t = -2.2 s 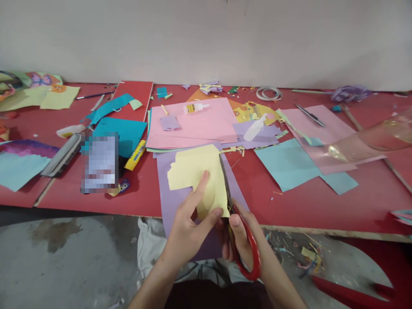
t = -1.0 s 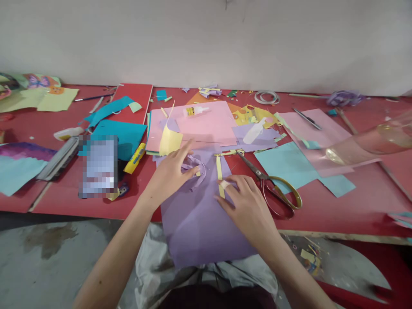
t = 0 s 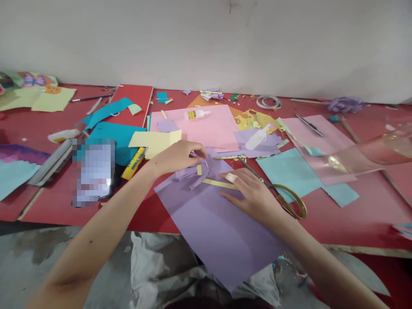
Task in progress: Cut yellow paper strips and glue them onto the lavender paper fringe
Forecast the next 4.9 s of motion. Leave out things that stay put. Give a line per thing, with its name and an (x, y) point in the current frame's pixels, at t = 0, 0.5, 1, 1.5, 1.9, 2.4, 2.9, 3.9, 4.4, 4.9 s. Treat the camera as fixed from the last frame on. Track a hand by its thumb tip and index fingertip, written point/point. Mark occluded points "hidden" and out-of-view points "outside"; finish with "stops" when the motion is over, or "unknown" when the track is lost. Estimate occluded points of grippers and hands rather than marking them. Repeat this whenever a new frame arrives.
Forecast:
long yellow paper strip: (220, 184) (226, 167) (212, 160) (218, 158) (227, 158) (223, 153) (216, 164) (229, 151) (218, 162) (213, 166)
lavender paper fringe: (194, 173) (192, 174) (198, 173) (204, 167) (206, 172) (212, 172) (212, 170) (215, 175) (213, 167) (213, 168)
left hand: (202, 160)/(206, 161) (202, 163)/(207, 162) (208, 160)/(213, 163) (212, 157)/(215, 158) (216, 164)/(215, 160) (217, 160)/(216, 159) (208, 157)/(216, 157) (220, 165)/(220, 161) (216, 157)/(219, 156) (218, 165)/(216, 155)
right hand: (223, 190)/(221, 177) (239, 170)/(234, 171) (221, 160)/(223, 154) (222, 159)/(222, 156) (222, 160)/(224, 146) (231, 148)/(231, 152) (224, 157)/(227, 148) (236, 147)/(242, 138) (228, 154)/(230, 147) (224, 156)/(222, 151)

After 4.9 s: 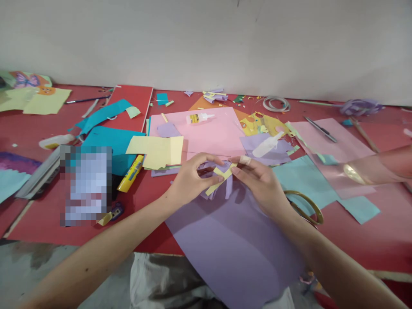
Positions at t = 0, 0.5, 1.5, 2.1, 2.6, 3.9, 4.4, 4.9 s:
long yellow paper strip: (220, 181) (220, 182) (220, 178) (224, 175) hidden (230, 174) (228, 177) (227, 186)
lavender paper fringe: (220, 182) (221, 183) (216, 178) (218, 183) (208, 166) (215, 174) (213, 181) (218, 186)
left hand: (225, 178)/(222, 166) (226, 176)/(223, 165) (222, 170)/(224, 167) (220, 175)/(219, 179) (225, 189)/(226, 204) (213, 179)/(215, 160) (213, 173)/(222, 168) (223, 172)/(226, 173)
right hand: (231, 167)/(228, 160) (233, 164)/(232, 191) (229, 172)/(232, 167) (227, 178)/(223, 178) (229, 179)/(232, 186) (234, 166)/(234, 172) (231, 168)/(233, 170) (228, 173)/(232, 179)

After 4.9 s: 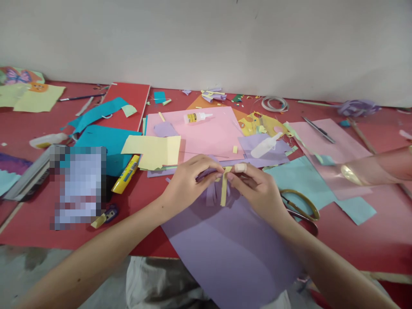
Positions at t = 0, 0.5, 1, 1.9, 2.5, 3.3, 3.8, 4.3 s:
long yellow paper strip: (224, 187) (226, 187) (220, 191) (216, 195) (219, 193) (221, 190) (223, 190) (222, 184)
right hand: (226, 174)/(230, 180) (228, 175)/(229, 163) (225, 174)/(221, 173) (222, 180)/(216, 179) (217, 185)/(224, 174) (222, 181)/(222, 174) (222, 181)/(219, 172) (221, 184)/(220, 167)

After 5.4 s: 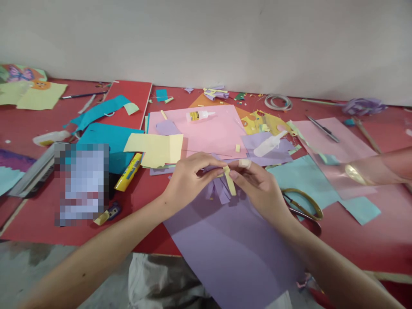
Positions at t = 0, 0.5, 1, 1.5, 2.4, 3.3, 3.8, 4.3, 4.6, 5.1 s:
long yellow paper strip: (230, 182) (231, 186) (229, 189) (229, 189) (227, 191) (229, 192) (233, 194) (223, 175) (222, 170) (225, 166)
lavender paper fringe: (220, 187) (219, 189) (219, 188) (220, 189) (219, 190) (215, 192) (219, 196) (212, 181) (213, 181) (217, 178)
left hand: (224, 170)/(227, 168) (225, 171)/(224, 167) (228, 173)/(226, 170) (229, 174)/(226, 172) (228, 174)/(225, 172) (229, 175)/(225, 175) (230, 177)/(226, 178) (218, 161)/(215, 162) stops
right hand: (228, 172)/(224, 169) (228, 173)/(228, 172) (226, 177)/(227, 173) (227, 178)/(227, 175) (227, 175)/(226, 176) (226, 177)/(227, 173) (226, 177)/(226, 175) (226, 177)/(229, 179) (229, 176)/(230, 180) (232, 172)/(233, 174)

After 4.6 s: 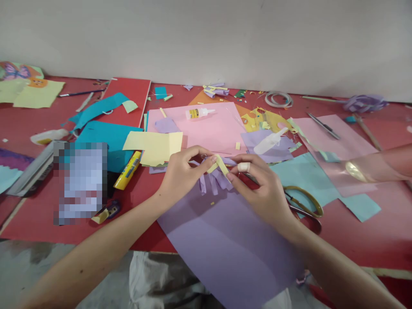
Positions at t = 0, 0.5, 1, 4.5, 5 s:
long yellow paper strip: (223, 167) (225, 164) (224, 162) (233, 176) (226, 177)
lavender paper fringe: (213, 179) (217, 176) (217, 176) (224, 186) (223, 194)
white glue bottle with yellow label: (269, 142) (269, 142) (269, 142) (282, 162) (244, 165)
left hand: (218, 157)/(215, 159) (217, 157)/(214, 159) (215, 156)/(213, 159) (221, 169)/(218, 163) (220, 174)/(218, 170)
right hand: (230, 174)/(231, 178) (232, 170)/(233, 172) (233, 166)/(239, 164) (254, 167)/(263, 151) (226, 183)/(236, 160)

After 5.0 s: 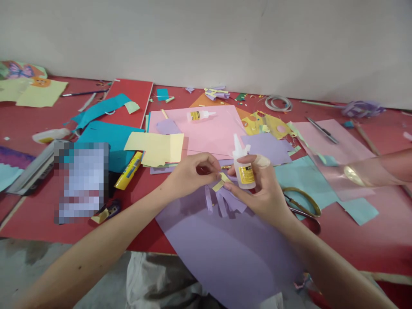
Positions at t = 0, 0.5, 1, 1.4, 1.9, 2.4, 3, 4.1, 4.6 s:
long yellow paper strip: (226, 179) (225, 176) (228, 179) (225, 166) (231, 166) (227, 157) (236, 167) stops
lavender paper fringe: (223, 196) (220, 192) (219, 191) (217, 179) (221, 190) (223, 186) (228, 195) stops
white glue bottle with yellow label: (244, 167) (240, 165) (249, 165) (256, 159) (273, 159) (295, 167) (264, 175) (255, 183) (255, 184)
left hand: (220, 176)/(218, 172) (217, 172)/(221, 172) (213, 173)/(218, 172) (209, 162)/(210, 161) (216, 175)/(216, 169) (217, 169)/(214, 164) (222, 176)/(208, 171) (220, 177)/(209, 172) (219, 177)/(209, 173)
right hand: (226, 184)/(236, 163) (226, 182)/(233, 159) (232, 178)/(245, 154) (237, 171)/(251, 151) (249, 166)/(271, 147) (303, 160)/(275, 160) (252, 173)/(252, 167) (239, 180)/(244, 172) (237, 182)/(244, 171)

